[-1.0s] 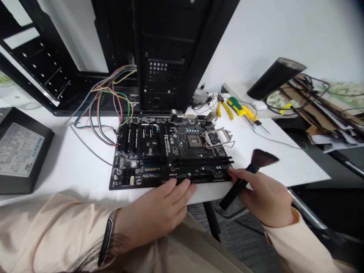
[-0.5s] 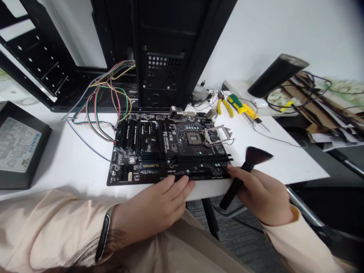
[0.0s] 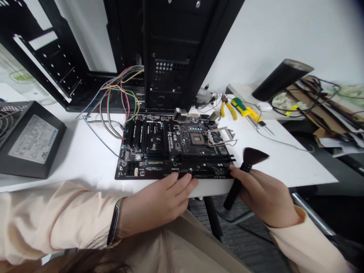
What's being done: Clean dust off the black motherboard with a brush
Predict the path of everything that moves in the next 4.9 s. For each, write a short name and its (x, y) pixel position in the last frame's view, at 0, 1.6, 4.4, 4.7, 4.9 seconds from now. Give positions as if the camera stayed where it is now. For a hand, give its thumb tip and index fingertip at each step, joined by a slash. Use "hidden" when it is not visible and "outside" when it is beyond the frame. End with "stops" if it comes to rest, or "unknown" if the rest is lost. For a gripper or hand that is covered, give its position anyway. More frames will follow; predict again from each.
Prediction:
black dusting brush: (241, 177) (291, 113) (160, 172) (163, 172) (155, 171)
left hand: (180, 208)/(186, 197) (184, 207)/(184, 198) (162, 200)/(164, 192) unknown
right hand: (245, 178)/(229, 172) (209, 139)/(195, 125) (141, 159)/(142, 169) (139, 162)/(140, 171) (138, 162)/(140, 169)

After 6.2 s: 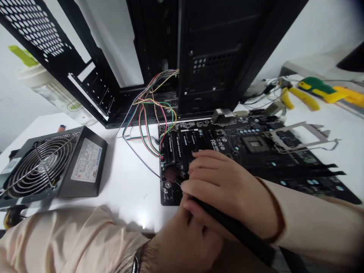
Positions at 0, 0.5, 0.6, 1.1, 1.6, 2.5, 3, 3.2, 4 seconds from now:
black dusting brush: (213, 212) (239, 230) (219, 217) (229, 224) (234, 228) (288, 165) (258, 175) (249, 197) (253, 196)
right hand: (190, 200)/(190, 202) (204, 209)/(199, 216) (194, 201)/(194, 207) (202, 200)/(213, 216) (204, 203)/(220, 219) (248, 152)/(242, 174) (204, 173)/(222, 190) (206, 195)/(237, 213) (205, 193)/(228, 213)

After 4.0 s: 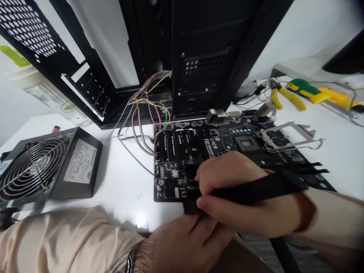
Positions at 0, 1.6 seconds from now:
black dusting brush: (239, 193) (244, 168)
right hand: (195, 191)/(217, 210) (208, 174)/(234, 192)

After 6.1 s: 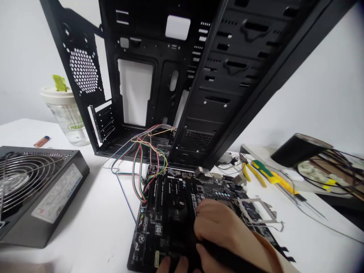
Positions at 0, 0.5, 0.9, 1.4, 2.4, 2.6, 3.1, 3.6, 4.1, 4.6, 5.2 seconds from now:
black dusting brush: (216, 251) (217, 261) (234, 250) (219, 247) (264, 216) (263, 206) (229, 167) (205, 178) (201, 178) (202, 194) (190, 181)
right hand: (196, 238)/(202, 255) (194, 246)/(204, 260) (193, 239)/(200, 249) (195, 240)/(206, 254) (216, 209)/(213, 204) (223, 205)/(215, 197) (205, 176)/(206, 181) (192, 186)/(183, 184) (189, 185)/(183, 189) (187, 209)/(195, 217) (196, 189)/(190, 186)

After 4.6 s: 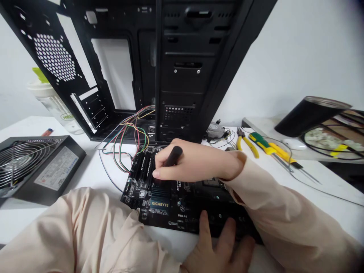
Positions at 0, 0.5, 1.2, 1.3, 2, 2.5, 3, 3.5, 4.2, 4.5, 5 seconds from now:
black dusting brush: (169, 161) (171, 155) (199, 172) stops
left hand: outside/(248, 247) (229, 253)/(236, 236) (119, 215)/(114, 233) (106, 194)/(104, 209) (134, 160)/(134, 154) (139, 146)/(137, 140) (139, 153)/(137, 147) (139, 153)/(137, 147) (139, 155)/(137, 148) (135, 155)/(132, 149) (135, 154)/(131, 148)
right hand: (155, 173)/(164, 180) (177, 161)/(173, 160) (176, 157)/(170, 148) (171, 153)/(167, 147) (131, 153)/(132, 146) unknown

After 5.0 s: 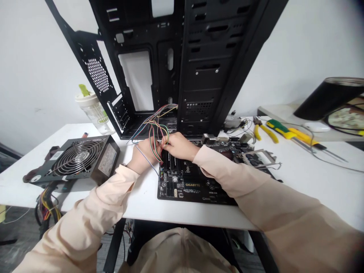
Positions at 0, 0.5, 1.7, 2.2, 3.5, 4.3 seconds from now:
right hand: (164, 145)/(160, 150) (163, 142)/(159, 146) (161, 145)/(164, 150) (158, 144)/(158, 138) (160, 147)/(161, 149) (158, 148)/(156, 141)

